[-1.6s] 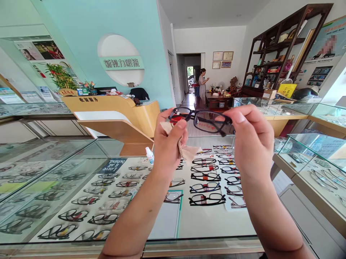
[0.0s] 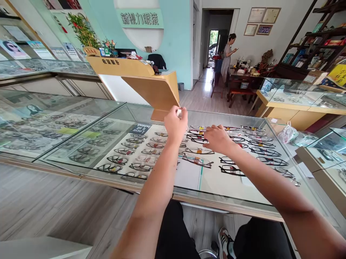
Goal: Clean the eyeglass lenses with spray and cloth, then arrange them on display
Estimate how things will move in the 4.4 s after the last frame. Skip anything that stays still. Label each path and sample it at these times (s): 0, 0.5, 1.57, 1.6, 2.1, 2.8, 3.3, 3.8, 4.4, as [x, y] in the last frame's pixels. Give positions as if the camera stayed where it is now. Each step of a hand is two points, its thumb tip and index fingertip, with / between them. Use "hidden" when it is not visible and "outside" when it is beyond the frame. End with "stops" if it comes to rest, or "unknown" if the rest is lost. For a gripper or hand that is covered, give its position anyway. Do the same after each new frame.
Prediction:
black rounded eyeglasses with red tag: [195, 137] hidden [204, 131] [206, 129] [233, 121] [230, 126] [233, 124] [234, 125] [234, 122]
beige cleaning cloth: [179, 113] [183, 115] [197, 129] [198, 128] [233, 132] [228, 137] stops
left hand: [184, 108]/[182, 114] [189, 114]/[185, 120] [204, 131]/[204, 132] [207, 130]/[206, 130] [246, 123]/[235, 123] [241, 128]/[231, 129] stops
right hand: [204, 144]/[207, 139] [200, 146]/[202, 141] [243, 130]/[257, 140] [243, 130]/[257, 140] [252, 127]/[245, 130] [250, 129]/[244, 134] [246, 126]/[245, 131] [253, 123]/[266, 115] [250, 128]/[259, 112]

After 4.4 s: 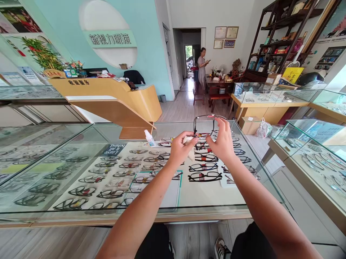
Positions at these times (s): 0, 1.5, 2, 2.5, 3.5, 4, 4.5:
black rounded eyeglasses with red tag: [201, 129] [204, 132] [210, 129] [212, 127] [212, 127] [204, 133] [195, 137]
beige cleaning cloth: [189, 145] [189, 147] hidden hidden [179, 147] [181, 148] [183, 147]
small white spray bottle: [149, 138] [149, 138] hidden hidden [176, 132] [176, 133] [181, 137]
left hand: [198, 138]/[195, 136] [198, 140]/[186, 134] unknown
right hand: [209, 135]/[213, 119] [201, 134]/[201, 136] [207, 130]/[206, 131] [208, 128]/[207, 130] [208, 128]/[207, 130] [201, 134]/[199, 136] [193, 142]/[191, 144]

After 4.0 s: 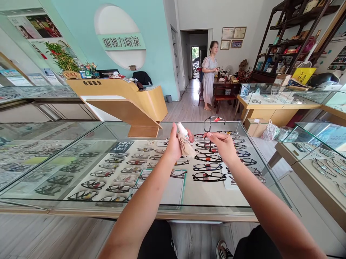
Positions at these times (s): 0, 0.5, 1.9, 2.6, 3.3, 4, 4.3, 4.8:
black rounded eyeglasses with red tag: [209, 133] [201, 136] [209, 133] [211, 132] [210, 132] [206, 135] [207, 136] [213, 132]
beige cleaning cloth: [187, 147] [189, 146] hidden hidden [198, 148] [197, 146] [197, 147] [201, 140]
small white spray bottle: [183, 132] [187, 136] [156, 136] stops
left hand: [176, 121]/[188, 137] [193, 131]/[191, 141] [161, 132]/[157, 134] [150, 124]/[143, 128] [198, 137]/[197, 135] [199, 135]/[198, 134] [196, 132]/[203, 134] [196, 132]/[194, 133]
right hand: [207, 134]/[204, 136] [199, 141]/[197, 143] [212, 130]/[207, 133] [213, 129]/[207, 133] [212, 129]/[207, 134] [206, 134]/[203, 138] [206, 134]/[203, 139] [212, 130]/[210, 134]

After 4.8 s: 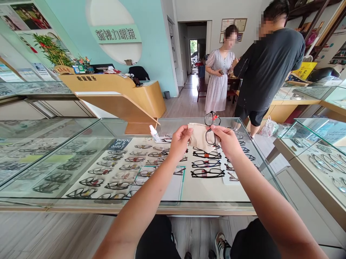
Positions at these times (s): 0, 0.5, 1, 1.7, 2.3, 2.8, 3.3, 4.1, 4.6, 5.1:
black rounded eyeglasses with red tag: [211, 128] [210, 128] [208, 130] [208, 131] [202, 131] [205, 133] [208, 130] [205, 130] [203, 131] [202, 132]
beige cleaning cloth: [199, 137] [199, 137] [197, 139] [196, 138] [195, 148] [197, 147] [198, 146] [202, 145] stops
left hand: [194, 129]/[192, 130] [194, 129]/[189, 130] [192, 128]/[189, 128] [190, 127]/[188, 127] [199, 132]/[192, 132] [200, 136]/[198, 138] [203, 141]/[202, 141] [207, 143]/[208, 140] [208, 145]/[207, 145] [207, 141]/[204, 147]
right hand: [211, 126]/[208, 131] [210, 126]/[207, 131] [208, 128]/[205, 133] [207, 129]/[204, 133] [203, 131]/[200, 136] [203, 132]/[200, 138] [206, 130]/[201, 135] stops

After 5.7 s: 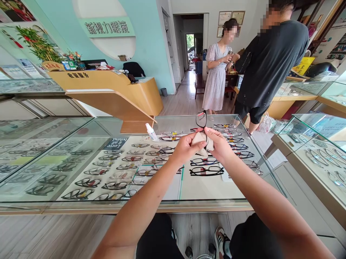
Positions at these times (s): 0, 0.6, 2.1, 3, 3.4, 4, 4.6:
black rounded eyeglasses with red tag: [202, 129] [201, 129] [201, 130] [202, 130] [205, 126] [194, 135] [194, 135]
beige cleaning cloth: [201, 142] [198, 143] [202, 146] [200, 146] [199, 143] [194, 133] [195, 133]
left hand: [209, 144]/[205, 142] [201, 134]/[200, 133] [205, 138]/[202, 143] [202, 137]/[202, 142] [193, 129]/[200, 133] [182, 121]/[194, 125] [187, 126]/[192, 132]
right hand: [205, 128]/[198, 132] [203, 130]/[198, 136] [203, 130]/[198, 135] [203, 130]/[197, 135] [206, 126]/[202, 130] [194, 138]/[192, 143] [195, 137]/[193, 144]

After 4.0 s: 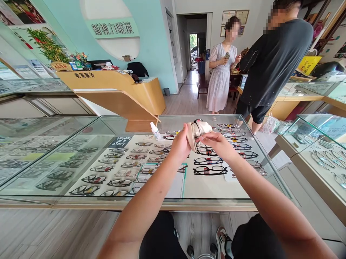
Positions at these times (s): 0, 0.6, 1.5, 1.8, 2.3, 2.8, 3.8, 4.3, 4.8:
black rounded eyeglasses with red tag: [198, 134] [199, 134] [202, 134] [203, 135] [205, 131] [207, 130] [201, 131] stops
beige cleaning cloth: [198, 132] [199, 132] [200, 135] [202, 134] [208, 129] [208, 128] [199, 132] stops
left hand: [187, 120]/[198, 124] [192, 125]/[196, 131] [202, 132]/[202, 135] [205, 139]/[203, 133] [204, 136]/[199, 133] [203, 135]/[203, 135] [201, 131]/[200, 131] [201, 132]/[201, 130] [205, 134]/[202, 133]
right hand: [198, 137]/[196, 142] [199, 136]/[197, 143] [201, 132]/[201, 144] [202, 132]/[203, 143] [206, 129]/[207, 140] [208, 130]/[207, 140] [204, 132]/[203, 141] [204, 131]/[204, 142] [205, 131]/[213, 144]

